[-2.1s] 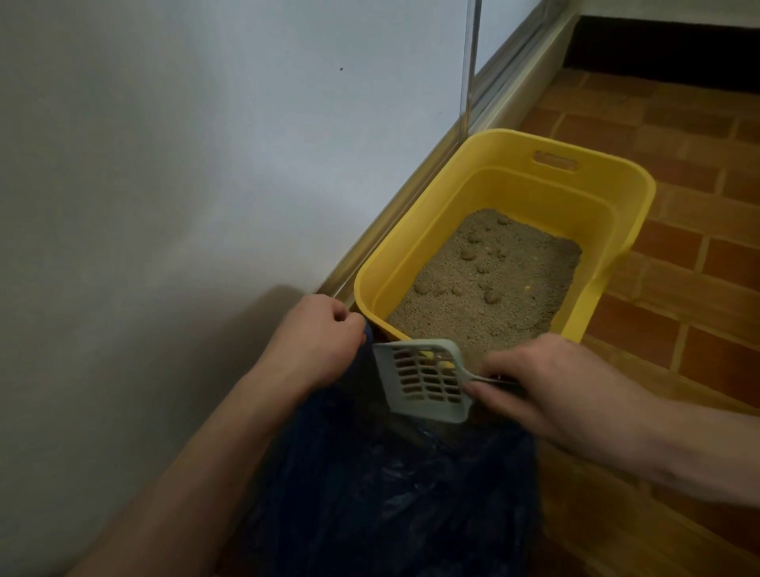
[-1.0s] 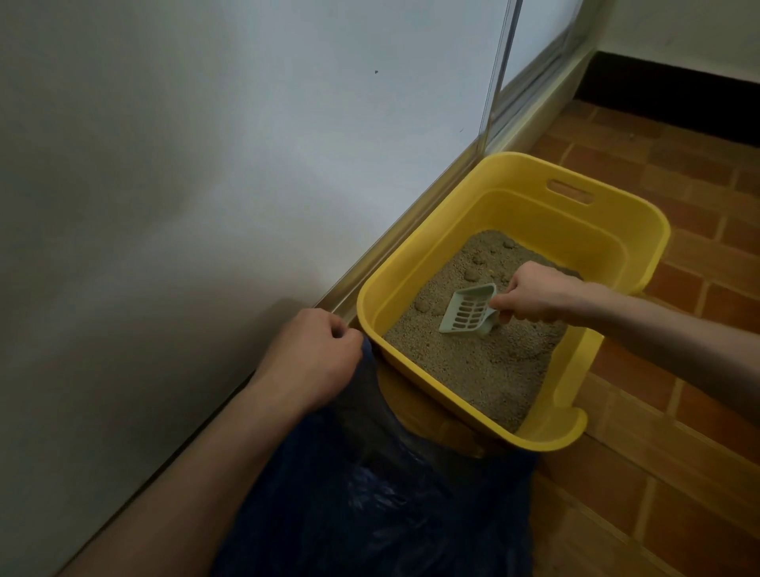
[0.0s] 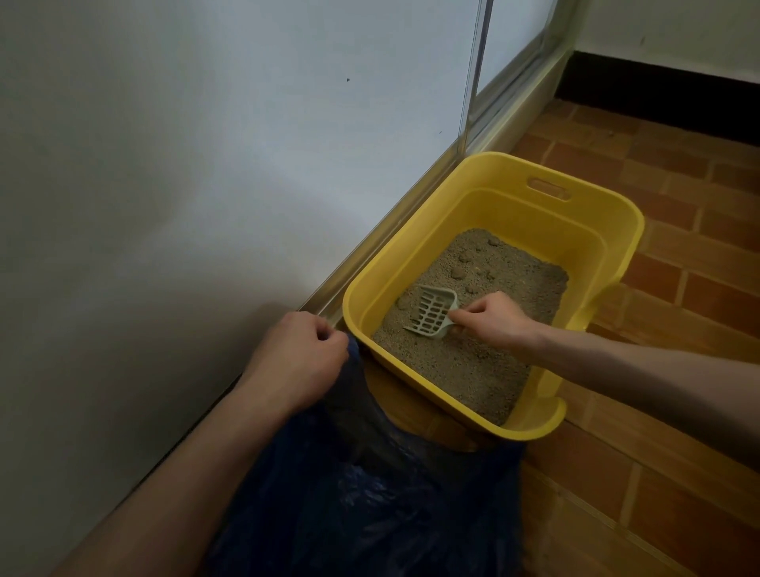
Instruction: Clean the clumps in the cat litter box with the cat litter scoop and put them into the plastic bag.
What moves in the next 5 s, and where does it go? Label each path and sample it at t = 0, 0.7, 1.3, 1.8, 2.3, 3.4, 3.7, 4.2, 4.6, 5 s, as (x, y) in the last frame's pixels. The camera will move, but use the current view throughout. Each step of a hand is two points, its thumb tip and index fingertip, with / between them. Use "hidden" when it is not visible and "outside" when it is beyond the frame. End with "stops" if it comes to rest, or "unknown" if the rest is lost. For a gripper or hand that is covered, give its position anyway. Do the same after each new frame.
pale green slotted litter scoop: (435, 312) (425, 319) (439, 306) (469, 319) (477, 309) (378, 437) (363, 445) (359, 471) (360, 483) (367, 459)
dark blue plastic bag: (370, 488) (373, 482) (373, 477) (371, 484) (378, 491) (359, 554) (353, 558) (350, 568) (347, 570) (353, 559)
gray-brown litter clumps: (410, 306) (404, 320) (420, 297) (460, 314) (469, 305) (356, 442) (347, 443) (347, 477) hidden hidden
left hand: (338, 336)/(339, 355) (343, 329)/(347, 354) (350, 326)/(351, 350) (350, 330)/(351, 354) (350, 329)/(340, 357) (330, 352)/(333, 375) (323, 345)/(331, 366) (322, 332)/(336, 350) (330, 335)/(341, 358) (331, 337)/(337, 362)
right hand: (450, 311)/(454, 333) (442, 316)/(448, 332) (471, 312)/(471, 339) (504, 329)/(502, 358) (511, 318)/(509, 348) (417, 434)/(437, 468) (397, 442)/(419, 469) (386, 479)/(401, 487) (379, 495)/(390, 486) (391, 461)/(404, 455)

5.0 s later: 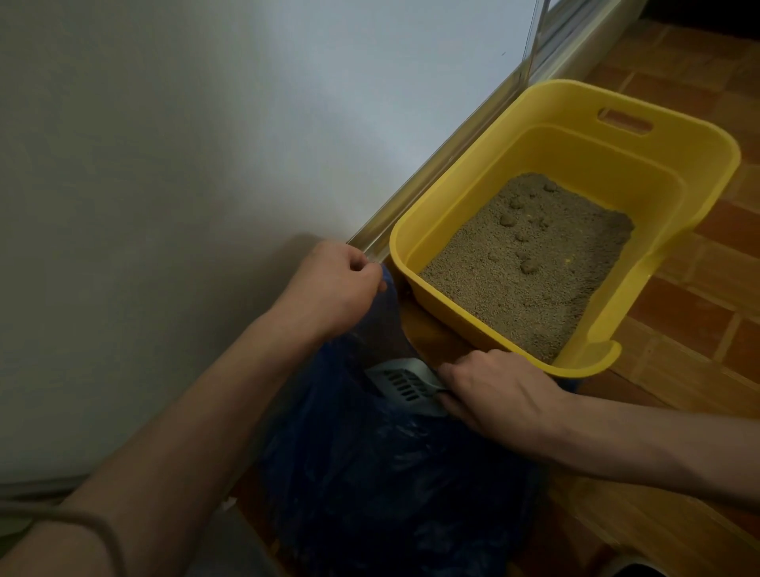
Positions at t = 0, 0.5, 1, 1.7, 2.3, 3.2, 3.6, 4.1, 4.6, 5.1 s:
pale green slotted litter scoop: (410, 385) (529, 267) (567, 268) (550, 259) (538, 256) (515, 255) (517, 249) (518, 249) (485, 290) (416, 345)
dark blue plastic bag: (398, 462) (408, 423) (406, 410) (407, 409) (409, 408) (410, 410) (412, 410) (411, 414) (409, 420) (407, 435)
gray-brown litter clumps: (528, 265) (528, 265) (528, 265) (528, 265) (518, 254) (505, 245) (515, 238) (520, 242) (482, 278) (413, 336)
left hand: (381, 264)/(386, 289) (389, 256)/(389, 283) (394, 260)/(394, 287) (398, 260)/(400, 287) (395, 261)/(400, 289) (401, 261)/(404, 288) (403, 260)/(407, 288) (401, 262)/(400, 288) (392, 259)/(395, 285) (389, 264)/(395, 287)
right hand: (433, 388)/(445, 385) (577, 267)/(593, 292) (591, 258)/(617, 278) (566, 246)/(601, 262) (555, 251)/(569, 272) (546, 256)/(561, 285) (548, 253)/(560, 285) (551, 251)/(562, 284) (536, 280)/(555, 319) (446, 325)/(490, 348)

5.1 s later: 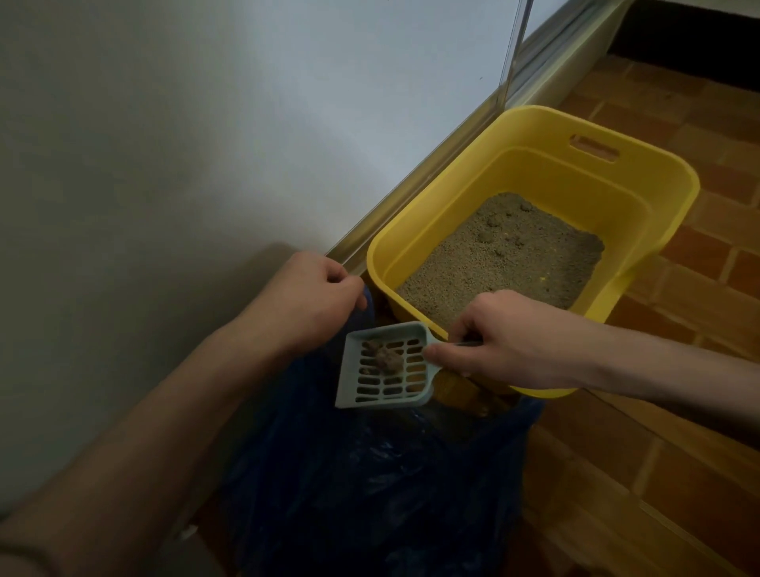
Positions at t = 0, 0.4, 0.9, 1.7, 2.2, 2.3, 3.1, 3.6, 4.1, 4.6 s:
pale green slotted litter scoop: (389, 365) (364, 385) (353, 399) (371, 377) (505, 286) (518, 268) (553, 240) (539, 242) (517, 235) (519, 221)
dark blue plastic bag: (378, 462) (372, 475) (362, 481) (366, 471) (371, 446) (372, 444) (372, 419) (377, 411) (380, 404) (384, 411)
gray-brown litter clumps: (385, 358) (358, 377) hidden hidden hidden hidden hidden hidden hidden hidden
gray-brown litter clumps: hidden hidden hidden (484, 233) (484, 233) (484, 233) (484, 233) (484, 233) (484, 233) (504, 210)
left hand: (363, 282)/(369, 305) (357, 289)/(363, 312) (357, 294)/(359, 316) (357, 285)/(363, 309) (365, 280)/(368, 304) (365, 279)/(367, 302) (369, 278)/(370, 300) (374, 278)/(377, 302) (375, 278)/(383, 300) (387, 278)/(392, 300)
right hand: (420, 346)/(465, 368) (382, 367)/(413, 371) (373, 398)/(382, 395) (389, 366)/(410, 364) (540, 275)/(571, 301) (550, 259)/(582, 287) (574, 222)/(607, 226) (561, 233)/(584, 246) (532, 238)/(544, 256) (539, 228)/(546, 254)

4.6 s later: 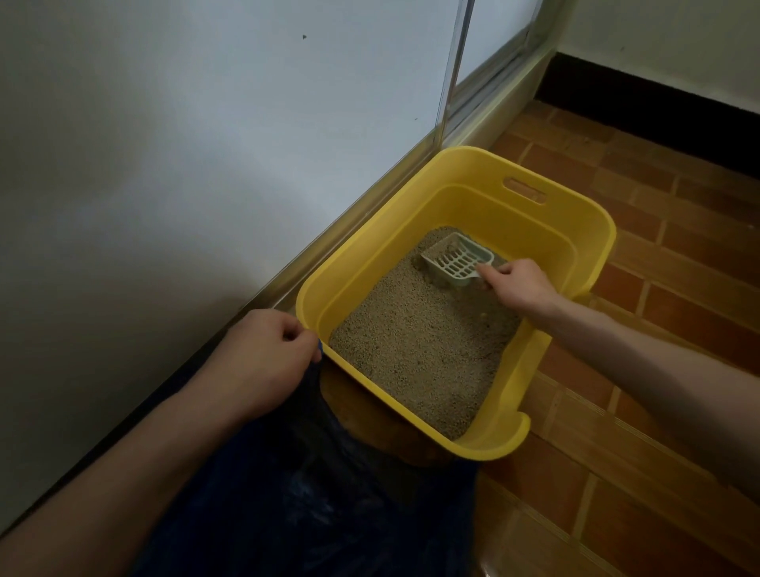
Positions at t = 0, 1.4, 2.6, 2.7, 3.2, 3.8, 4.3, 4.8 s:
pale green slotted litter scoop: (458, 259) (368, 364) (313, 500) (311, 498) (313, 489) (357, 421) (471, 287) (457, 285)
dark blue plastic bag: (309, 494) (295, 544) outside outside outside (293, 541) (287, 522) (287, 508)
gray-brown litter clumps: (443, 250) (353, 353) (296, 482) (293, 480) hidden hidden hidden hidden
left hand: (316, 332)/(322, 358) (283, 341)/(291, 367) (267, 338)/(278, 357) (271, 338)/(284, 358) (290, 338)/(297, 363) (302, 333)/(309, 360) (299, 331)/(308, 360) (295, 331)/(301, 358)
right hand: (478, 267)/(485, 294) (415, 361)/(438, 389) (332, 488)/(361, 472) (329, 487)/(361, 472) (342, 458)/(345, 457) (404, 419)/(422, 422) (495, 280)/(517, 306) (479, 282)/(493, 295)

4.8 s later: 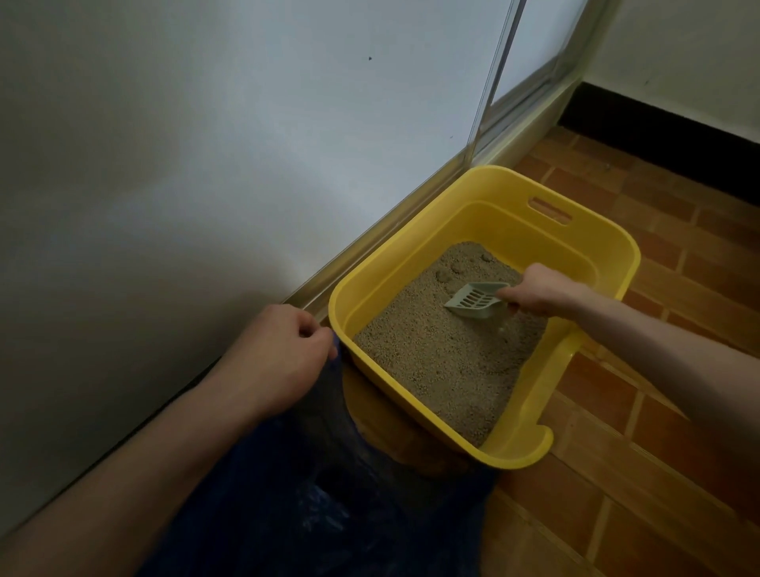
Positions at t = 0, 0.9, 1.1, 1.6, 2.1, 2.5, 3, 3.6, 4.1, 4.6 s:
pale green slotted litter scoop: (479, 299) (457, 285) (451, 283) (454, 283) (450, 303) (446, 312) (392, 389) (327, 438) (317, 477) (326, 480)
dark blue plastic bag: (318, 497) (324, 484) (326, 481) (324, 490) (329, 501) (328, 505) (319, 556) outside stops
gray-brown litter clumps: (443, 276) (445, 270) (442, 267) (452, 275) (451, 296) (444, 307) (379, 415) (304, 458) hidden hidden
left hand: (333, 328)/(337, 354) (329, 330)/(331, 353) (327, 325)/(332, 349) (341, 326)/(348, 350) (341, 326)/(351, 352) (329, 331)/(338, 356) (324, 338)/(328, 360) (313, 349)/(321, 371) stops
right hand: (501, 296)/(514, 311) (468, 284)/(477, 305) (470, 284)/(475, 307) (481, 289)/(484, 317) (483, 308)/(487, 334) (482, 317)/(488, 349) (449, 386)/(457, 414) (356, 427)/(389, 443) (333, 473)/(356, 467) (356, 465)/(356, 457)

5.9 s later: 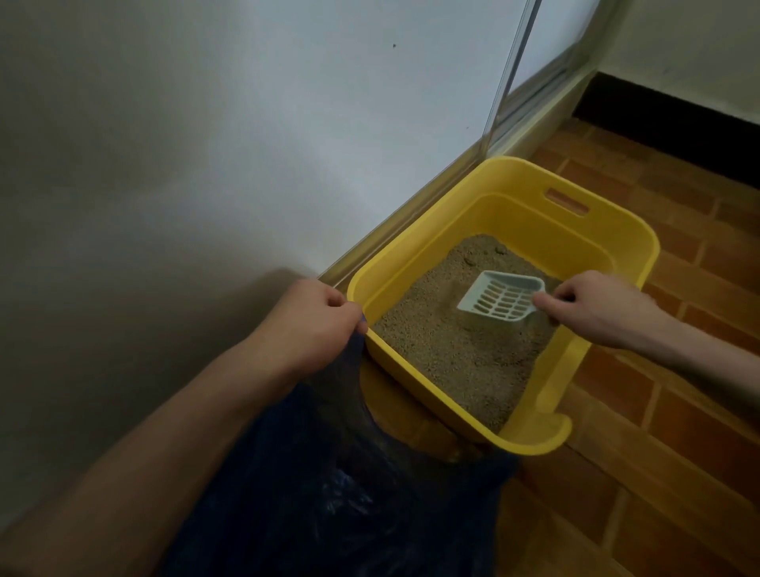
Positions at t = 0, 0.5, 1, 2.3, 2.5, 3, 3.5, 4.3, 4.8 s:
pale green slotted litter scoop: (503, 296) (506, 276) (495, 269) (485, 268) (491, 271) (480, 293) (428, 385) (353, 433) (360, 476)
dark blue plastic bag: (342, 488) (343, 464) (347, 454) (363, 465) (365, 464) (361, 475) (355, 510) (331, 539) (327, 557)
gray-brown litter clumps: (470, 259) (470, 259) (470, 259) (475, 262) (483, 265) (468, 287) (408, 375) (334, 426) (340, 471)
left hand: (360, 311)/(371, 333) (361, 313)/(366, 335) (353, 315)/(360, 340) (371, 324)/(376, 349) (376, 324)/(380, 348) (365, 326)/(368, 349) (366, 326)/(372, 349) (347, 326)/(354, 344) (350, 321)/(358, 333)
right hand: (532, 292)/(558, 324) (529, 270)/(548, 284) (514, 268)/(530, 280) (510, 275)/(514, 306) (519, 280)/(521, 309) (512, 298)/(524, 336) (472, 378)/(496, 413) (374, 434)/(402, 425) (380, 478)/(406, 463)

